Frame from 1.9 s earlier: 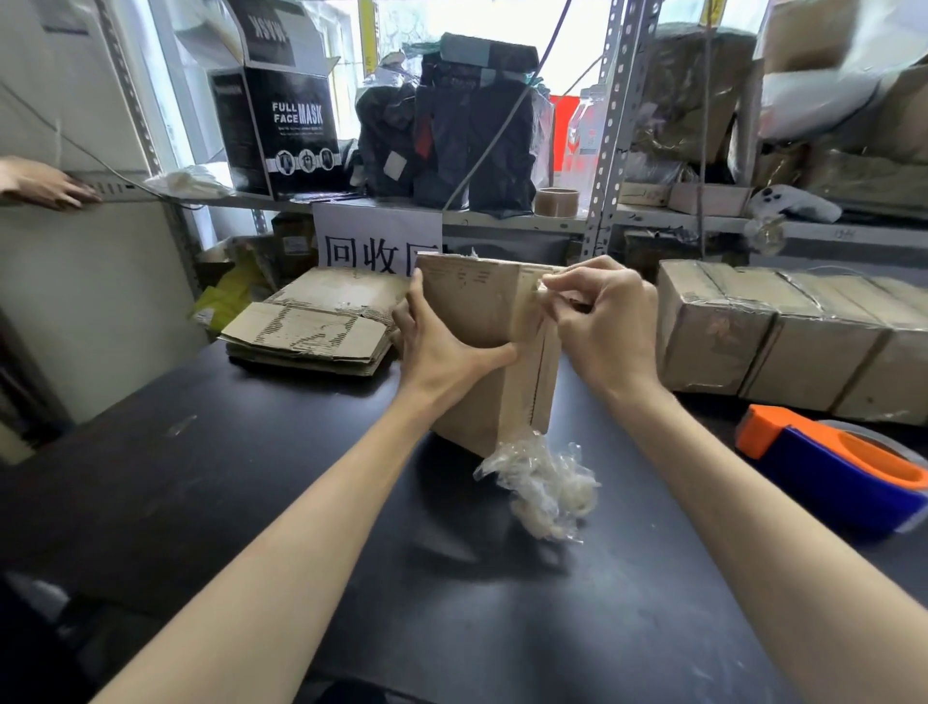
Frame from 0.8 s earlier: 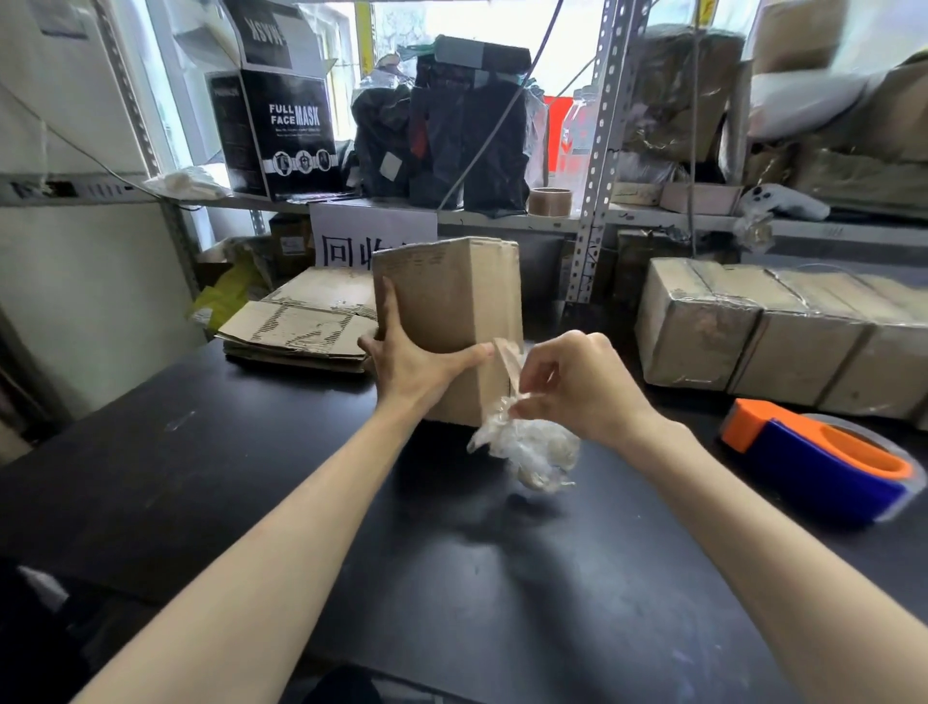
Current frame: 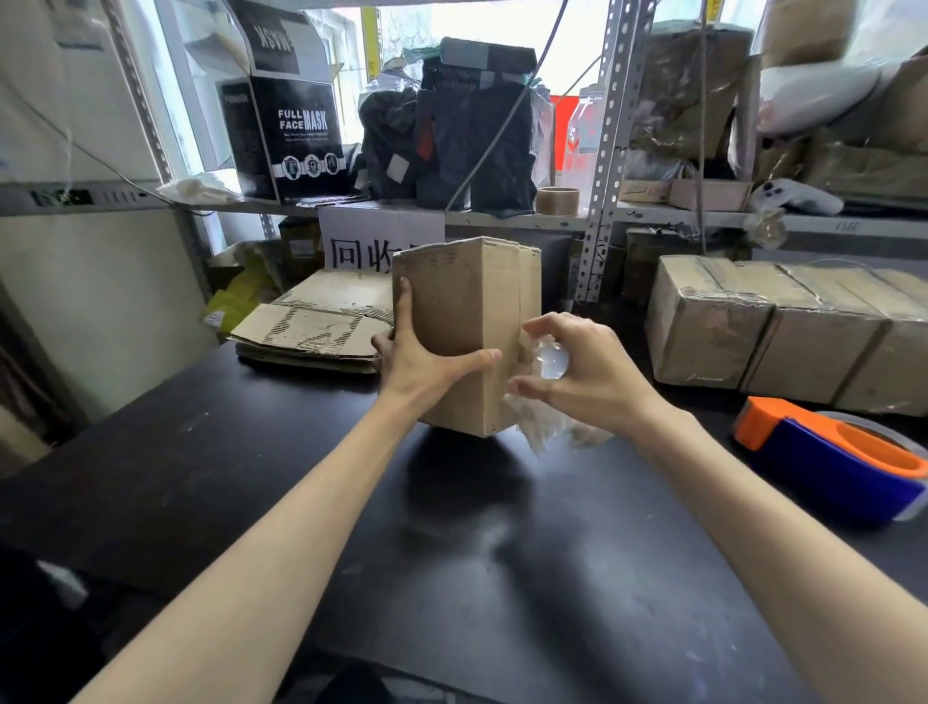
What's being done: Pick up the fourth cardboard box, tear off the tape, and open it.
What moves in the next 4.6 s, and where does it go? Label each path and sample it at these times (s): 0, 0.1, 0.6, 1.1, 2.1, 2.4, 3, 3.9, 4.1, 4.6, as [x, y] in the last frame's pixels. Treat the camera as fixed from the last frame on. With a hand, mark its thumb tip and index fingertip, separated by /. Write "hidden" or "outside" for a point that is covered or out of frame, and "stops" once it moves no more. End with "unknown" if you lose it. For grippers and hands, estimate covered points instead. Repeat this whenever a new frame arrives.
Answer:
small brown cardboard box: [465, 334] [458, 329] [456, 328] [458, 323] [466, 333] [444, 319] [455, 318] [447, 322] [453, 325] [457, 324]
crumpled wad of clear tape: [554, 418] [542, 410] [545, 415] [545, 450] [580, 440] [578, 449] [573, 468] hidden hidden [577, 480]
left hand: [496, 353]/[404, 277] [492, 350]/[399, 279] [493, 352]/[391, 287] [480, 351]/[387, 308] [505, 369]/[396, 312] [489, 333]/[373, 324] [502, 334]/[382, 310] [498, 331]/[385, 306] [502, 333]/[384, 304] [500, 317]/[392, 317]
right hand: [509, 386]/[521, 328] [505, 376]/[517, 322] [517, 394]/[512, 337] [549, 403]/[527, 411] [553, 379]/[546, 350] [494, 408]/[498, 383] [499, 401]/[522, 389] [484, 399]/[504, 402] [497, 406]/[510, 406] [521, 401]/[523, 403]

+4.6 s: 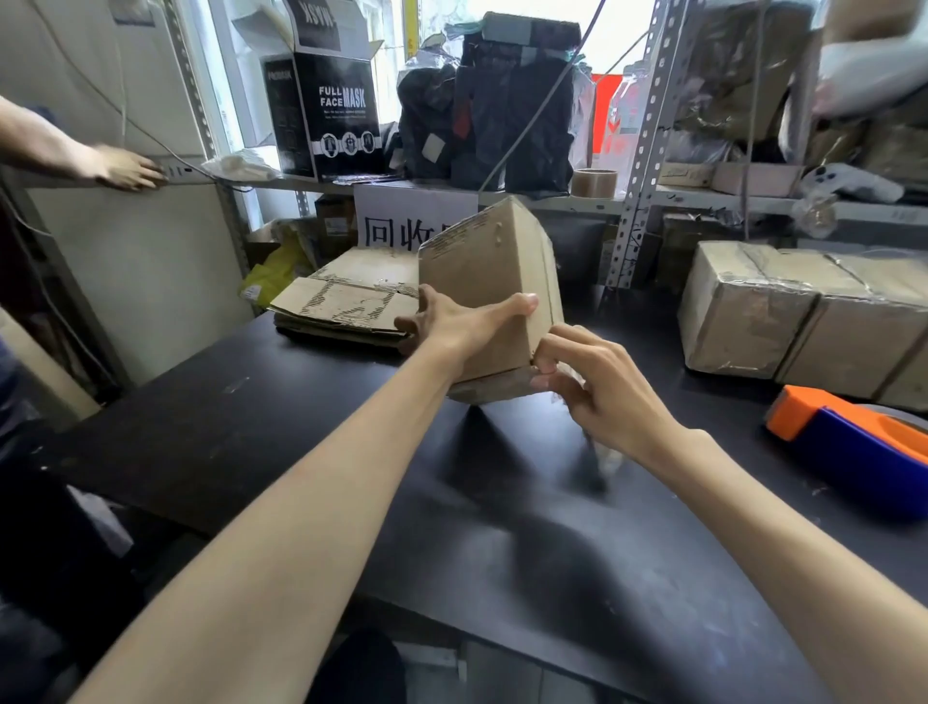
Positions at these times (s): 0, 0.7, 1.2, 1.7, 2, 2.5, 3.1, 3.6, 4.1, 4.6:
small brown cardboard box: [490, 299] [486, 299] [478, 299] [476, 307] stops
crumpled wad of clear tape: [605, 453] [584, 416] [573, 423] [546, 419] [545, 375] [554, 397] [572, 405] [551, 422] [579, 383] [603, 396]
left hand: [535, 292]/[426, 290] [525, 292]/[425, 272] [517, 309]/[418, 286] [503, 314]/[418, 240] [523, 302]/[468, 254] [512, 317]/[459, 261] [486, 338]/[442, 260] [485, 329]/[428, 252] [486, 333]/[427, 253] [487, 338]/[416, 262]
right hand: [553, 374]/[554, 376] [559, 358]/[586, 340] [552, 373]/[555, 366] [555, 366]/[554, 325] [520, 381]/[530, 359] [550, 376]/[563, 375] [608, 373]/[595, 334] [572, 391]/[563, 397] [624, 340]/[607, 331] [569, 319]/[570, 314]

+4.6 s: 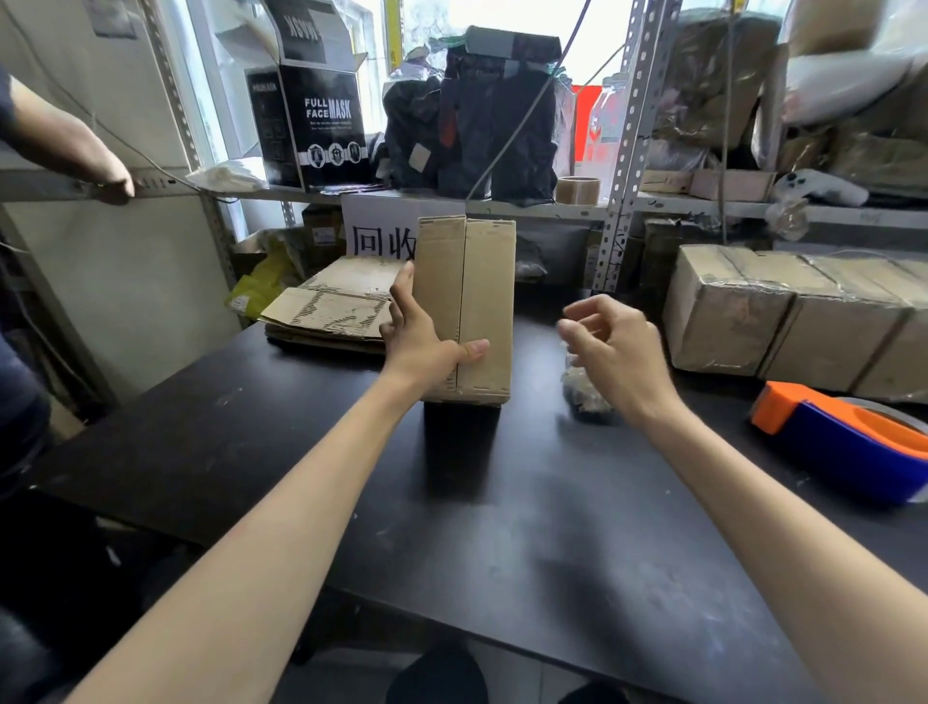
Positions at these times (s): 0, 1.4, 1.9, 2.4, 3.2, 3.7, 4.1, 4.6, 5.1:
small brown cardboard box: [465, 309] [517, 380] [547, 362] [497, 325] [501, 324] [509, 324] [495, 322] [486, 330] [489, 333]
strip of clear packing tape: hidden hidden [610, 336] [552, 328] [542, 327] [551, 333] [561, 314] [534, 312] [548, 328]
left hand: [482, 343]/[410, 270] [485, 323]/[457, 289] [557, 308]/[519, 224] [545, 349]/[515, 253] [523, 359]/[524, 261] [526, 366]/[535, 268] [537, 348]/[518, 254] [534, 348]/[503, 252] [537, 364]/[510, 262]
right hand: [562, 322]/[562, 318] [599, 345]/[630, 279] [565, 378]/[605, 296] [528, 345]/[538, 297] [549, 334]/[570, 327] [577, 347]/[575, 341] [564, 333]/[574, 311] [515, 318]/[543, 299] [547, 322]/[557, 316]

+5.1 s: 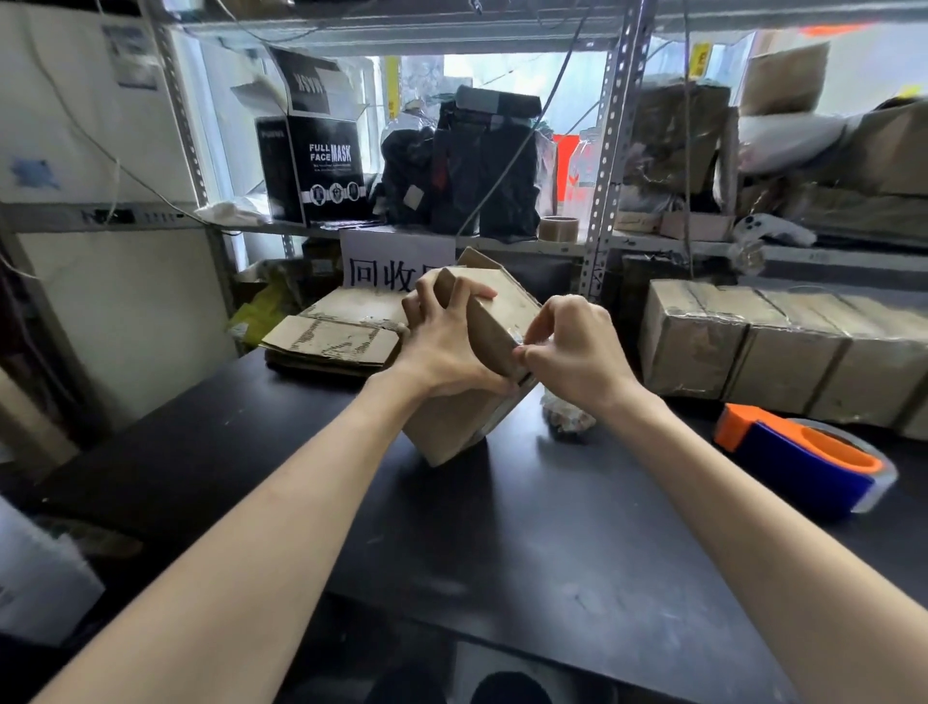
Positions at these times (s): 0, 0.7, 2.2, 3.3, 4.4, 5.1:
small brown cardboard box: [471, 357] [481, 342] [495, 345] [462, 364] [445, 356] [436, 354]
strip of clear packing tape: [522, 353] [541, 350] [554, 375] [512, 315] [511, 314] [510, 349]
left hand: [514, 385]/[490, 296] [537, 381]/[510, 295] [518, 401]/[512, 306] [489, 351]/[457, 291] [468, 354]/[446, 282] [491, 328]/[456, 289]
right hand: [521, 348]/[530, 342] [532, 363]/[548, 353] [568, 347]/[572, 352] [546, 307]/[548, 305] [521, 343]/[530, 317] [474, 314]/[489, 312]

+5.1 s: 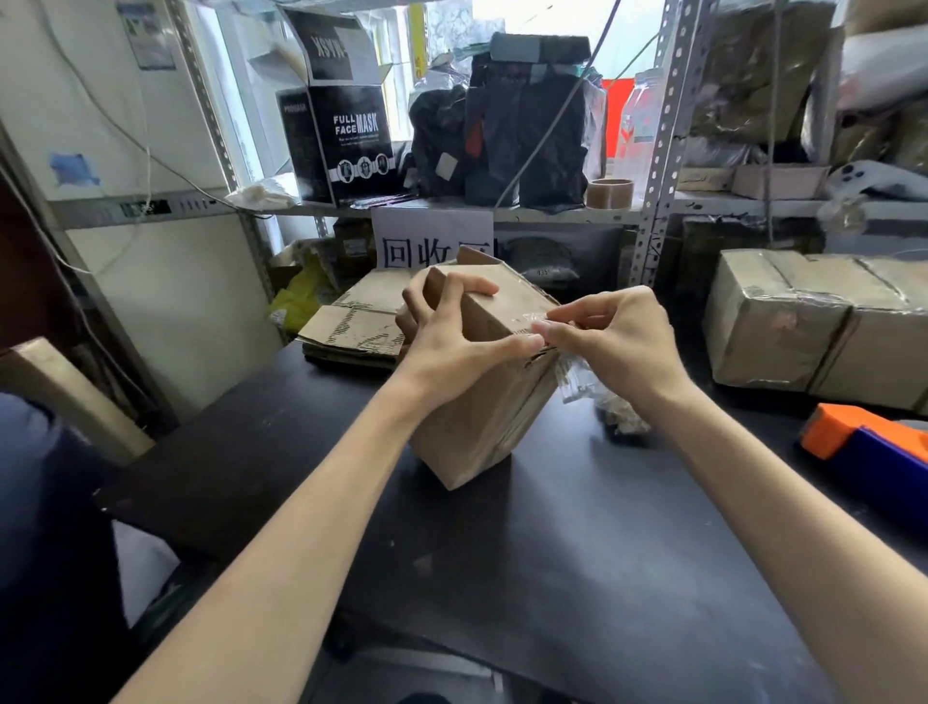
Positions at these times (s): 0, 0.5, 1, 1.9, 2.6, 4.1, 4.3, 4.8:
small brown cardboard box: [480, 366] [486, 367] [488, 368] [480, 374] [493, 385] [479, 373] stops
strip of clear packing tape: [566, 360] [570, 370] [572, 361] [543, 405] [539, 398] [511, 398] [513, 401] [527, 404]
left hand: [544, 337]/[501, 289] [538, 331]/[508, 277] [527, 323]/[494, 280] [492, 322]/[396, 278] [520, 344]/[430, 285] [493, 372]/[423, 314] [499, 379]/[429, 312] [477, 381]/[426, 327]
right hand: [524, 322]/[540, 315] [550, 333]/[552, 326] [581, 319]/[585, 328] [558, 380]/[535, 370] [548, 352]/[552, 346] [511, 378]/[497, 347] [534, 368]/[511, 356] [521, 392]/[530, 373]

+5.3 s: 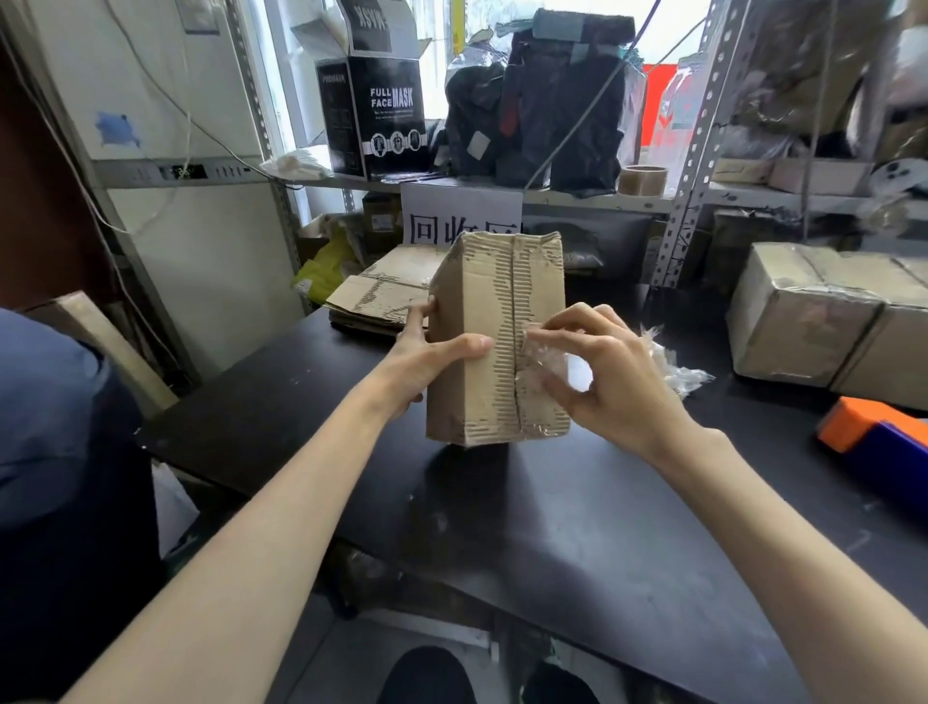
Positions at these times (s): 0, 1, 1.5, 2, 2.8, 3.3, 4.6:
small brown cardboard box: [497, 340] [513, 338] [518, 334] [508, 324] [489, 318] [490, 318] [485, 371]
strip of clear packing tape: [539, 370] [540, 391] [560, 400] [556, 383] [559, 378] [543, 399] [570, 367]
left hand: [494, 346]/[450, 300] [526, 346]/[461, 290] [536, 361]/[460, 293] [522, 343]/[455, 298] [540, 332]/[429, 292] [545, 330]/[430, 298] [509, 352]/[490, 321]
right hand: [541, 372]/[532, 339] [544, 400]/[539, 365] [573, 402]/[575, 367] [560, 404]/[550, 376] [519, 386]/[531, 342] [549, 383]/[552, 391] [578, 372]/[569, 355]

